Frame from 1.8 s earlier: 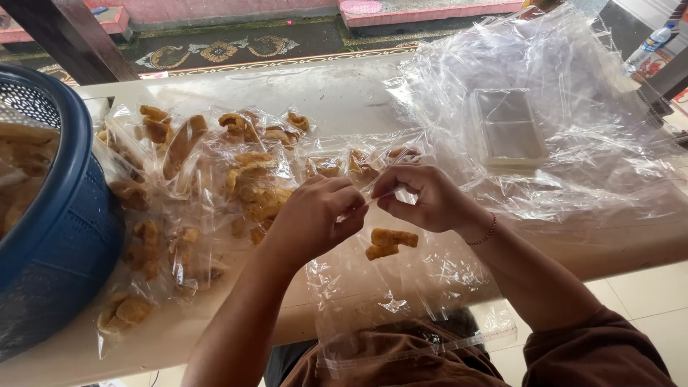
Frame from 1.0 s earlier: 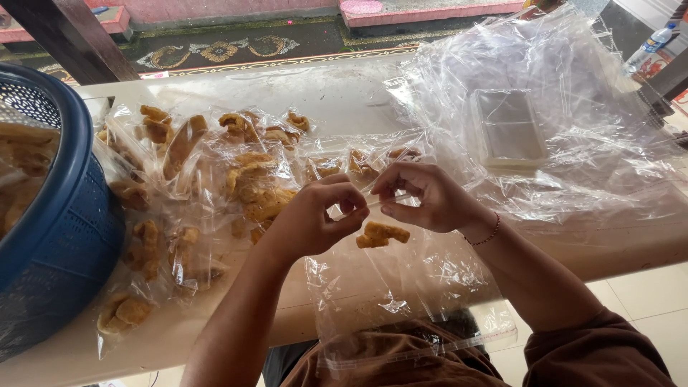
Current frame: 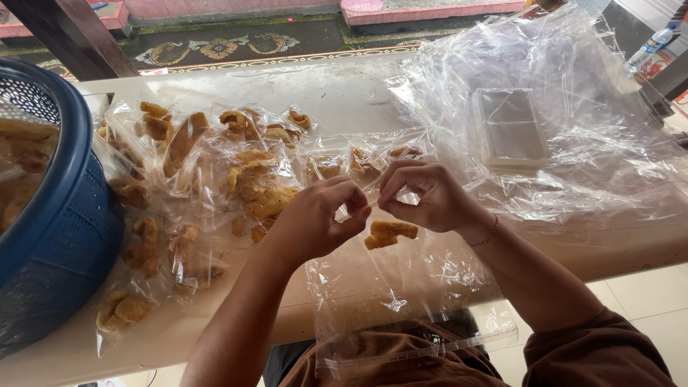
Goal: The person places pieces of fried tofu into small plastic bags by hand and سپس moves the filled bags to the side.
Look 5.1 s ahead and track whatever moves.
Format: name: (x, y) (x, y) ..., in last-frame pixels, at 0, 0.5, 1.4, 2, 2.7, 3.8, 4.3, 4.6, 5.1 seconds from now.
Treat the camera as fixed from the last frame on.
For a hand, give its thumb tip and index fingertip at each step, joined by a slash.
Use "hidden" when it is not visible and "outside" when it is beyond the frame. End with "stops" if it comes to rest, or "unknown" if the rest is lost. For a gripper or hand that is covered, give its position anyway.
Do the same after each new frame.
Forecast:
small clear bag of short fried tofu pieces: (389, 232) (378, 233) (385, 229) (386, 223) (377, 225) (382, 230) (382, 222) (379, 224) (384, 221)
left hand: (367, 215)/(362, 215) (362, 204)/(355, 209) (366, 213)/(362, 214) (371, 209)/(368, 214) (358, 196)/(352, 202) (366, 207)/(357, 215) (368, 211)/(366, 216) (364, 209)/(357, 213) (371, 206)/(362, 208)
right hand: (379, 204)/(381, 201) (376, 197)/(381, 205) (377, 200)/(381, 203) (383, 192)/(381, 195) (379, 194)/(373, 178) (378, 198)/(378, 200) stops

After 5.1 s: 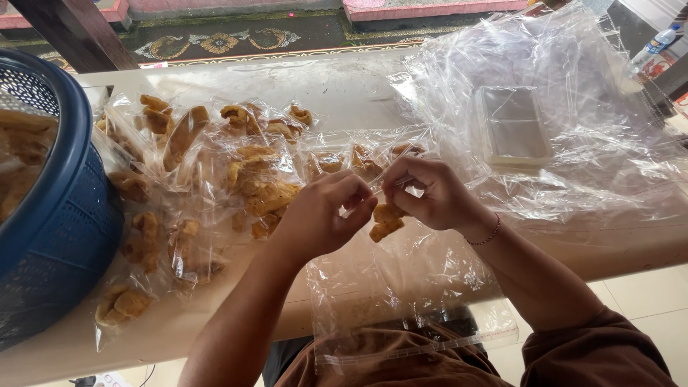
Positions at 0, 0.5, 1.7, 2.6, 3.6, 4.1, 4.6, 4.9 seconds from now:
small clear bag of short fried tofu pieces: (387, 219) (379, 212) (532, 252) (386, 232) hidden hidden hidden hidden
large clear plastic bag: (398, 249) (398, 249) (400, 225) (407, 232) (393, 235) (406, 242) (395, 248) (406, 244)
left hand: (373, 204)/(365, 205) (364, 200)/(361, 207) (399, 313)/(418, 273) (420, 292)/(432, 275) (388, 201)/(360, 158) (385, 200)/(356, 160) (373, 233)/(368, 178) (379, 218)/(358, 189)
right hand: (390, 191)/(383, 194) (390, 203)/(375, 194) (586, 238)/(550, 219) (409, 241)/(389, 210) (349, 204)/(351, 185) (401, 220)/(434, 166) (446, 248)/(412, 209) (390, 180)/(395, 156)

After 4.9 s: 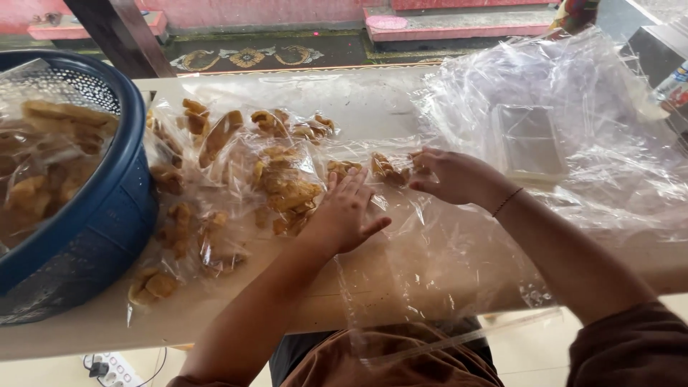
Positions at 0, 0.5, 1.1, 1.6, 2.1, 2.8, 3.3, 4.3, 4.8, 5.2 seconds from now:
small clear bag with U-shaped fried tofu: (279, 157) (279, 157) (292, 158) (381, 158) (399, 172) (363, 207) (363, 205) (390, 228) (388, 223) (392, 215)
left hand: (393, 223)/(375, 195) (392, 212)/(377, 183) (307, 179)/(267, 137) (362, 189)/(376, 125) (381, 183)/(366, 132) (358, 178)/(352, 180) (367, 177)/(358, 177) (378, 187)/(377, 169) (372, 184)/(381, 171) (371, 182)/(371, 175)
right hand: (405, 189)/(411, 166) (402, 199)/(404, 167) (417, 167)/(414, 150) (415, 172)/(407, 137) (408, 194)/(404, 176) (424, 239)/(415, 229) (431, 211)/(422, 190) (396, 181)/(396, 181) (400, 179)/(392, 168) (400, 181)/(395, 174)

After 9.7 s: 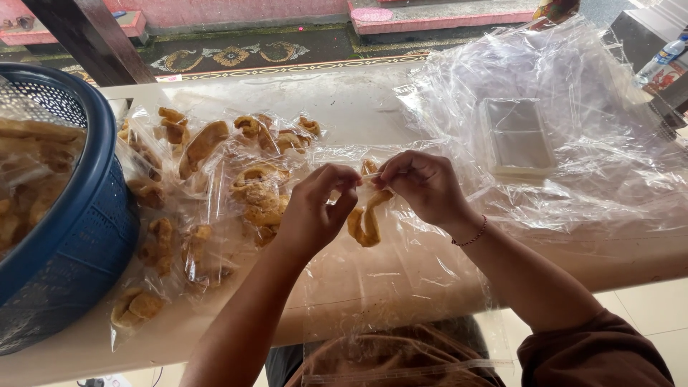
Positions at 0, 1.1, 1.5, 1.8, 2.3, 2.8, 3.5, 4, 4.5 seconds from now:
small clear bag with U-shaped fried tofu: (365, 221) (375, 217) (371, 208) (375, 212) (381, 208) (374, 213) (376, 218) (369, 223) (442, 158)
left hand: (353, 187)/(358, 182) (367, 198)/(366, 193) (362, 192)/(367, 189) (363, 195)/(362, 192) (365, 191)/(363, 189) (368, 194)/(365, 192) (369, 210)/(363, 197) (355, 195)/(334, 187) (387, 241)/(385, 199)
right hand: (388, 177)/(384, 178) (378, 190)/(381, 195) (385, 187)/(382, 179) (383, 188)/(381, 178) (387, 176)/(381, 140) (378, 184)/(372, 166) (372, 198)/(371, 203) (381, 217)/(361, 187) (468, 135)/(450, 103)

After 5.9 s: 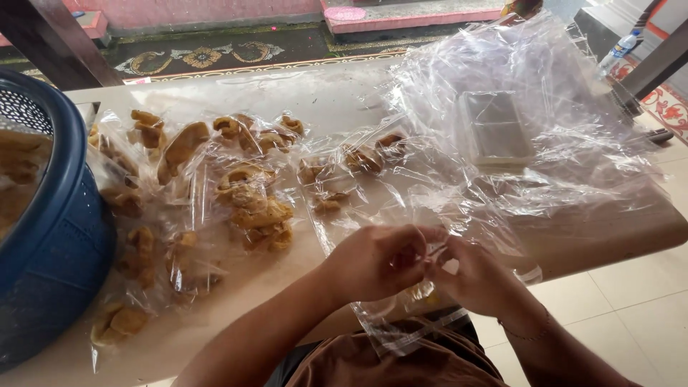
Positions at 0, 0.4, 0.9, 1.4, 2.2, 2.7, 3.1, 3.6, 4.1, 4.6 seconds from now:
small clear bag with U-shaped fried tofu: (424, 288) (383, 211) (374, 193) (377, 193) (366, 209) stops
small clear bag with long fried tofu: (182, 151) (182, 151) (182, 151) (182, 151) (182, 151) (189, 144) (306, 102) (350, 142) (336, 178) (357, 236)
large clear plastic bag: (398, 231) (399, 232) (398, 230) (398, 234) (392, 245) stops
left hand: (425, 265)/(420, 260) (432, 267)/(432, 260) (405, 214)/(364, 171) (397, 216)/(364, 173) (386, 214)/(366, 180) (256, 157)/(211, 157) (289, 164)/(283, 113) (318, 181)/(321, 133) (352, 190)/(342, 149) (355, 188)/(354, 175)
right hand: (423, 268)/(419, 253) (372, 208)/(381, 173) (366, 193)/(374, 168) (377, 223)/(389, 201) (403, 262)/(396, 216) (381, 171)/(367, 155) (389, 166)/(375, 148) (368, 180)/(360, 156) (376, 180)/(366, 163) (376, 182)/(370, 178)

